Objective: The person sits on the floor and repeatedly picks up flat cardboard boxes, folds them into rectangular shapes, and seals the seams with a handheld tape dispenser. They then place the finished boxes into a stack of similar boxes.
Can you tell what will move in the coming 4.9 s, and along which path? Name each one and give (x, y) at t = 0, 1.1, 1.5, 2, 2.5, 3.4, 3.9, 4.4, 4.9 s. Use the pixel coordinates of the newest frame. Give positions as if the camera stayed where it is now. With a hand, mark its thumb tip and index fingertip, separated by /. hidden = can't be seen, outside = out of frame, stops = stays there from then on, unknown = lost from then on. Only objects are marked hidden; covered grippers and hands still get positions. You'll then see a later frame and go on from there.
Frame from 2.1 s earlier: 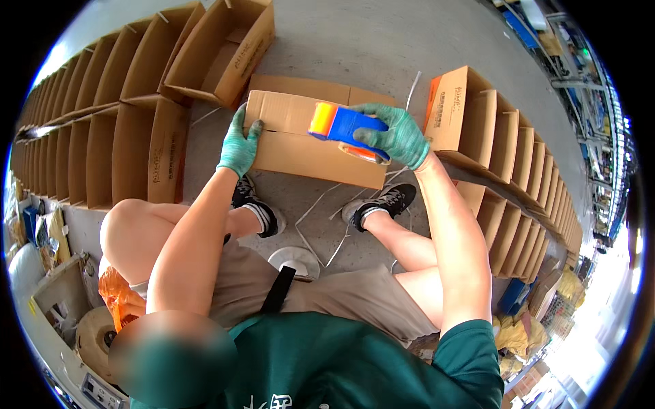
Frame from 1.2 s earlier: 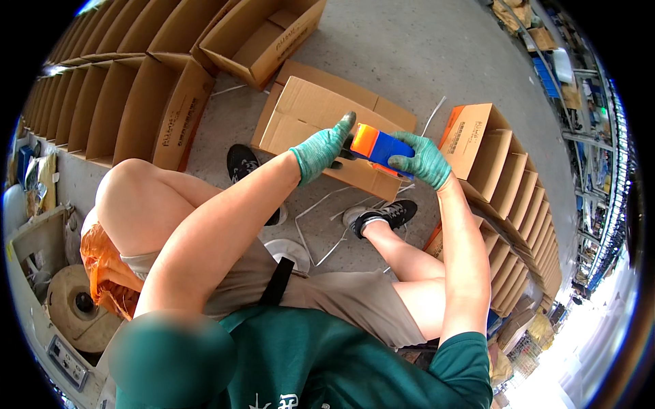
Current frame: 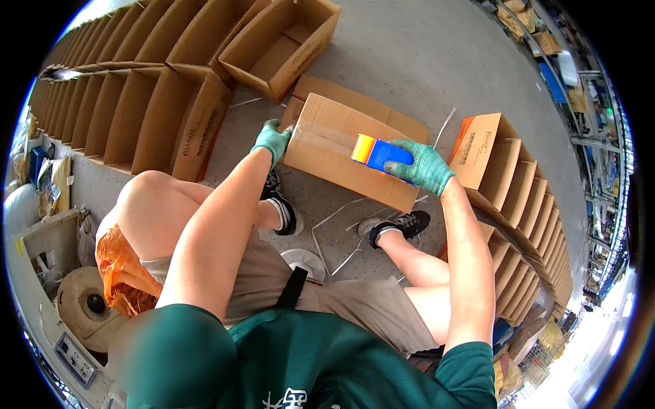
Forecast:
blue and orange tape dispenser: (382, 155) (439, 190) (428, 162) (417, 157) stops
brown cardboard box with orange stripe: (350, 150) (370, 157) (366, 156) (362, 155) (364, 153) (555, 220) (442, 253) (451, 243) (466, 244)
left hand: (288, 130)/(276, 121) (324, 136)/(319, 108) (320, 138)/(313, 111) (318, 142)/(311, 114) (312, 125)/(305, 95) (555, 137)/(556, 110) (381, 92)/(385, 81) (297, 87)/(299, 81) (279, 100)/(283, 95)
right hand: (386, 168)/(391, 146) (438, 197)/(441, 182) (419, 161)/(417, 168) (434, 149)/(436, 145) (404, 149)/(420, 135) (542, 265)/(545, 249) (426, 298)/(423, 293) (401, 242)/(407, 236) (425, 249)/(429, 248)

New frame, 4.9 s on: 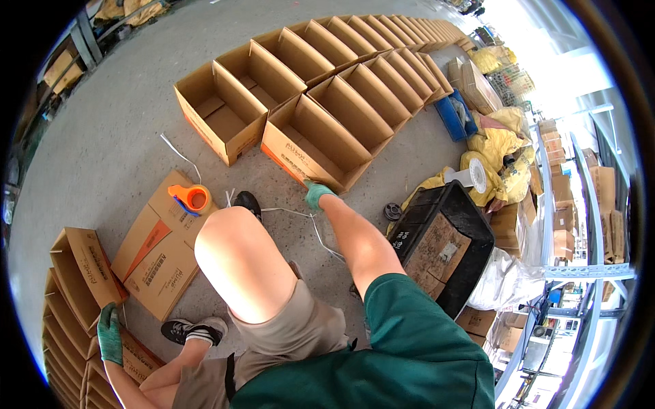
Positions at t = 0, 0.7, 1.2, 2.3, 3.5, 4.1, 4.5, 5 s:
blue and orange tape dispenser: (190, 199) (190, 199) (189, 197) (124, 303) stops
brown cardboard box with orange stripe: (315, 145) (284, 158) stops
brown cardboard box with orange stripe: (159, 247) (159, 247) (150, 253) (126, 286) (138, 295) (129, 270) (141, 266) (149, 259)
left hand: (114, 313)/(113, 305) (153, 300)/(147, 299) (148, 298)/(145, 299) (130, 327)/(117, 324) (113, 327)/(119, 333) (120, 306)/(108, 301) (151, 297)/(135, 284) (141, 282)/(110, 283)
right hand: (302, 196)/(307, 188) (216, 187)/(210, 179) (211, 214)/(205, 212) (161, 207)/(134, 193) (173, 236)/(152, 228) (165, 226)/(171, 226) (170, 235)/(162, 234) (172, 186)/(176, 177)

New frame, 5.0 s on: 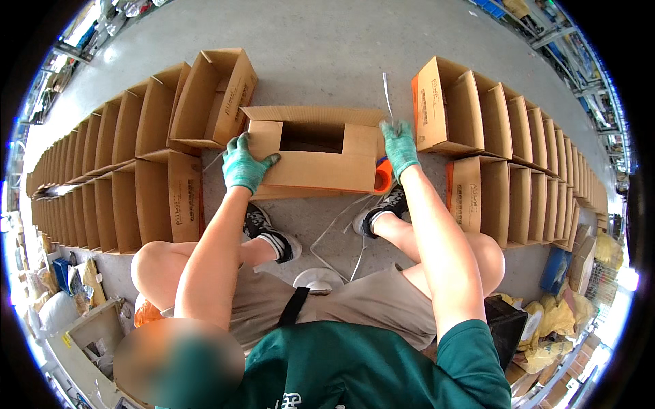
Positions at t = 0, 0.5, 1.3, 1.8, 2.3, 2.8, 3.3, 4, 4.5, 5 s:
blue and orange tape dispenser: (383, 177) (383, 177) (387, 170) (374, 112) (327, 150) (335, 151) (334, 150) (313, 150) (316, 151) (418, 158)
brown cardboard box with orange stripe: (312, 151) (302, 156) (304, 165) (308, 160) (299, 159) (287, 155) (287, 155) (301, 161) (298, 159) (310, 158)
left hand: (273, 158)/(242, 131) (256, 153)/(233, 135) (242, 162)/(237, 144) (247, 155)/(242, 138) (244, 151)/(239, 136) (294, 146)/(324, 161) (308, 146)/(315, 152) (238, 156)/(241, 161) (255, 148)/(258, 134) (265, 153)/(254, 135)
right hand: (384, 123)/(386, 119) (355, 150)/(354, 131) (363, 179)/(365, 173) (388, 103)/(390, 92) (341, 156)/(339, 138) (352, 152)/(351, 147) (349, 152)/(350, 148) (320, 154)/(337, 148) (324, 155)/(345, 151) (423, 162)/(438, 158)

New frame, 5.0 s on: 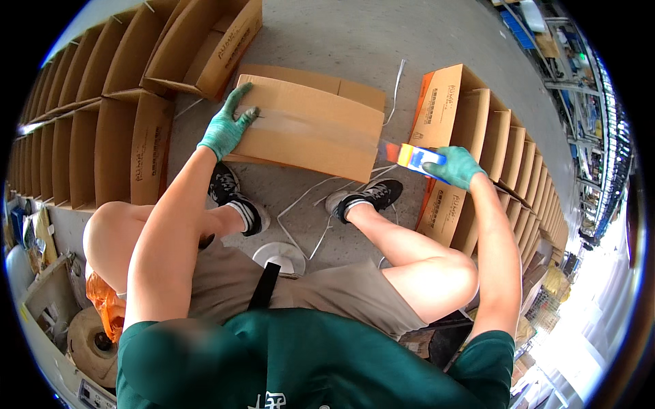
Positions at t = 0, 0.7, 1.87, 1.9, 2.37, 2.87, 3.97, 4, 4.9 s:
blue and orange tape dispenser: (420, 161) (382, 149) (377, 155) (377, 155) (377, 155) (377, 155) (369, 145) (369, 145) (364, 173)
brown cardboard box with orange stripe: (307, 128) (309, 130) (290, 101) (301, 86) (508, 145) (424, 208) (430, 191) stops
brown cardboard box with orange stripe: (312, 81) (312, 81) (312, 81) (312, 81) (312, 81) (312, 81) (301, 123) (299, 122) (268, 121)
left hand: (258, 111)/(250, 87) (268, 119)/(254, 87) (188, 76)/(216, 85) (177, 67)/(212, 73) (527, 35)/(520, 16) (288, 93)/(284, 92) (233, 113)/(229, 104) (233, 111)/(229, 102) (186, 132)/(179, 117)
right hand: (426, 167)/(438, 166) (377, 148)/(368, 149) (426, 100)/(392, 100) (444, 99)/(406, 100) (507, 234)/(525, 208) (411, 253)/(415, 248) (355, 164)/(355, 157) (355, 163)/(356, 157) (389, 114)/(394, 83)

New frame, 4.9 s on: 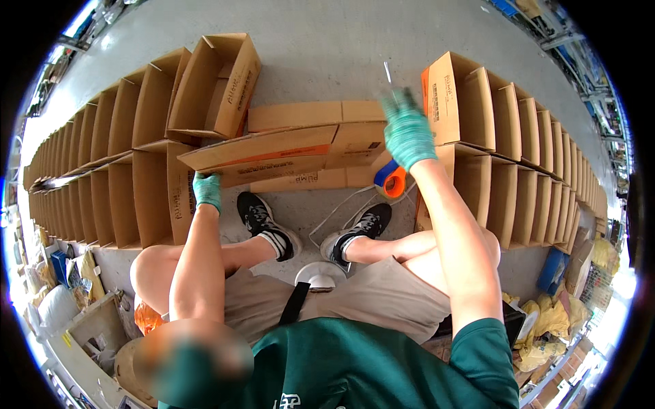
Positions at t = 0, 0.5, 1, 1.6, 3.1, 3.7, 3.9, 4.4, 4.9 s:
blue and orange tape dispenser: (391, 178) (391, 178) (391, 178) (391, 178) (391, 178) (391, 178) (407, 173) (404, 96) (334, 155)
brown cardboard box with orange stripe: (292, 151) (291, 176) (315, 172) (324, 158) (310, 159) (311, 162) (319, 160) (315, 159) (310, 159)
left hand: (217, 171)/(209, 159) (207, 147)/(202, 153) (227, 145)/(219, 150) (271, 185)/(269, 174) (251, 153)/(239, 138) (250, 160)/(240, 144) (258, 156)/(249, 140) stops
right hand: (392, 121)/(387, 91) (384, 156)/(349, 137) (380, 153)/(371, 135) (362, 153)/(347, 135) (355, 151)/(368, 124) (397, 149)/(399, 148) (386, 180)/(389, 178) (420, 107)/(415, 86) (348, 156)/(337, 137)

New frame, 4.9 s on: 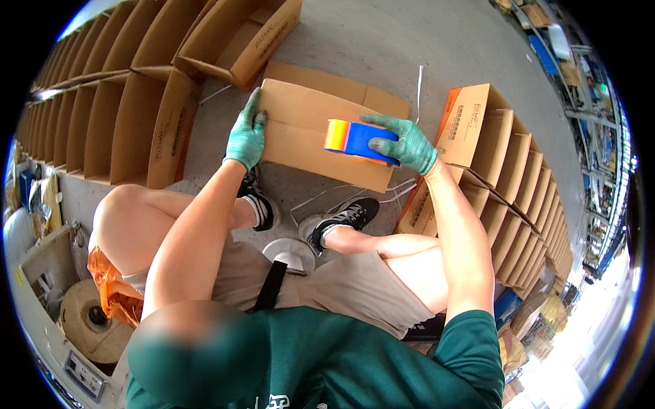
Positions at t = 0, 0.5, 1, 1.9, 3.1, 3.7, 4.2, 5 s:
blue and orange tape dispenser: (361, 141) (368, 147) (367, 145) (340, 134) (421, 167) (403, 155) (410, 149) hidden
brown cardboard box with orange stripe: (322, 133) (311, 128) (311, 128) (318, 134) (333, 136) (320, 133) (330, 135) (375, 113)
left hand: (264, 111)/(260, 89) (314, 116)/(333, 139) (315, 111)/(345, 133) (240, 108)/(246, 112) (289, 121)/(279, 93) (394, 155)/(401, 136) (337, 95)/(335, 68) (284, 131)/(271, 85)
right hand: (372, 146)/(362, 121) (382, 150)/(374, 129) (380, 152)/(372, 131) (354, 143)/(360, 124) (416, 174)/(419, 156) (396, 169)/(394, 162) (396, 154)/(398, 153) (456, 153)/(451, 141)

